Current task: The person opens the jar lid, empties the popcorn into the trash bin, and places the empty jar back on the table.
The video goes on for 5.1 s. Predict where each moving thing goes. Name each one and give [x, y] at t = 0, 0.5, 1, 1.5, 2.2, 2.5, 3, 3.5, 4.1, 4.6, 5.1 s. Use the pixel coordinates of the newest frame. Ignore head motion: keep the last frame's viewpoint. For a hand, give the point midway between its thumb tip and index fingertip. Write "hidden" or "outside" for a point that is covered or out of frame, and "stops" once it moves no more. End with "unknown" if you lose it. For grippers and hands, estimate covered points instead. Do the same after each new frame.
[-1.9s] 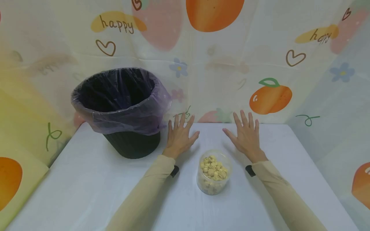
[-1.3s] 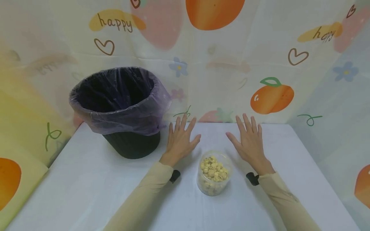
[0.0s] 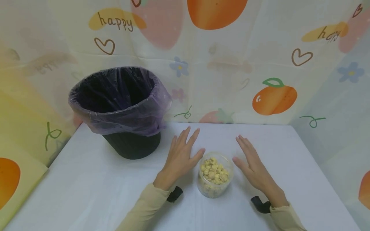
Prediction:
left hand: [197, 139] [206, 149] [211, 161] [213, 168] [215, 166] [216, 166] [217, 165] [215, 168] [217, 162] [214, 165] [215, 165]
right hand: [231, 147] [224, 160] [215, 173] [212, 174] [210, 174] [212, 173] [212, 173] [211, 175] [210, 170] [210, 173] [210, 174]

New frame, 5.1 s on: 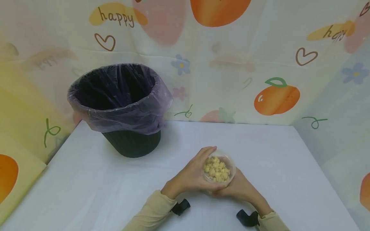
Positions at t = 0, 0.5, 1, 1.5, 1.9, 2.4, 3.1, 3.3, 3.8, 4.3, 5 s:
clear round jar lid: [220, 167] [220, 163] [219, 169] [220, 162] [218, 166] [218, 164] [215, 159] [215, 160] [207, 158] [198, 160] [185, 160]
left hand: [216, 165] [216, 161] [216, 167] [217, 160] [215, 164] [216, 163] [213, 155] [212, 156] [205, 154] [201, 158] [185, 159]

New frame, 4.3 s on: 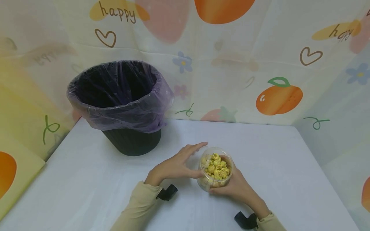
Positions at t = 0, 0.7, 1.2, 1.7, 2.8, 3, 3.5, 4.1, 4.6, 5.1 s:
clear round jar lid: [199, 160] [186, 159] stops
left hand: [202, 158] [186, 159] [184, 157] [178, 156] [171, 135] [167, 133] [153, 120] [108, 94] [86, 85] [80, 87]

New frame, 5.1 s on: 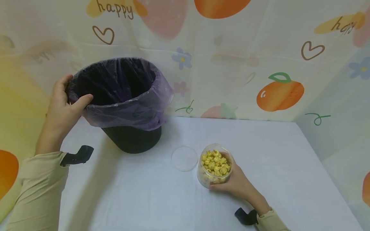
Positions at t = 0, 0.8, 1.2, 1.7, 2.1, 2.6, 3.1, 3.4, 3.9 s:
clear plastic jar: [215, 166] [213, 139] [202, 121] [193, 93] [184, 74] [169, 61] [159, 57] [154, 55] [144, 60]
yellow popcorn: [216, 164] [213, 139] [202, 122] [195, 94] [187, 77] [173, 63] [162, 61] [156, 60] [144, 65]
right hand: [210, 168] [210, 143] [201, 124] [193, 98] [185, 81] [173, 64] [163, 60] [158, 57] [146, 56]

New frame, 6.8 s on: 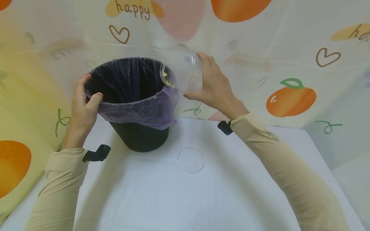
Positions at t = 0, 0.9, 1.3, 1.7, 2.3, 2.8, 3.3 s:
clear plastic jar: [182, 69] [215, 111] [224, 134] [228, 153] [225, 167] stops
left hand: [92, 84] [92, 84] [92, 84] [92, 84] [92, 83] [93, 82] [109, 85]
right hand: [187, 74] [214, 116] [222, 140] [225, 157] [223, 170] [224, 171] [231, 161]

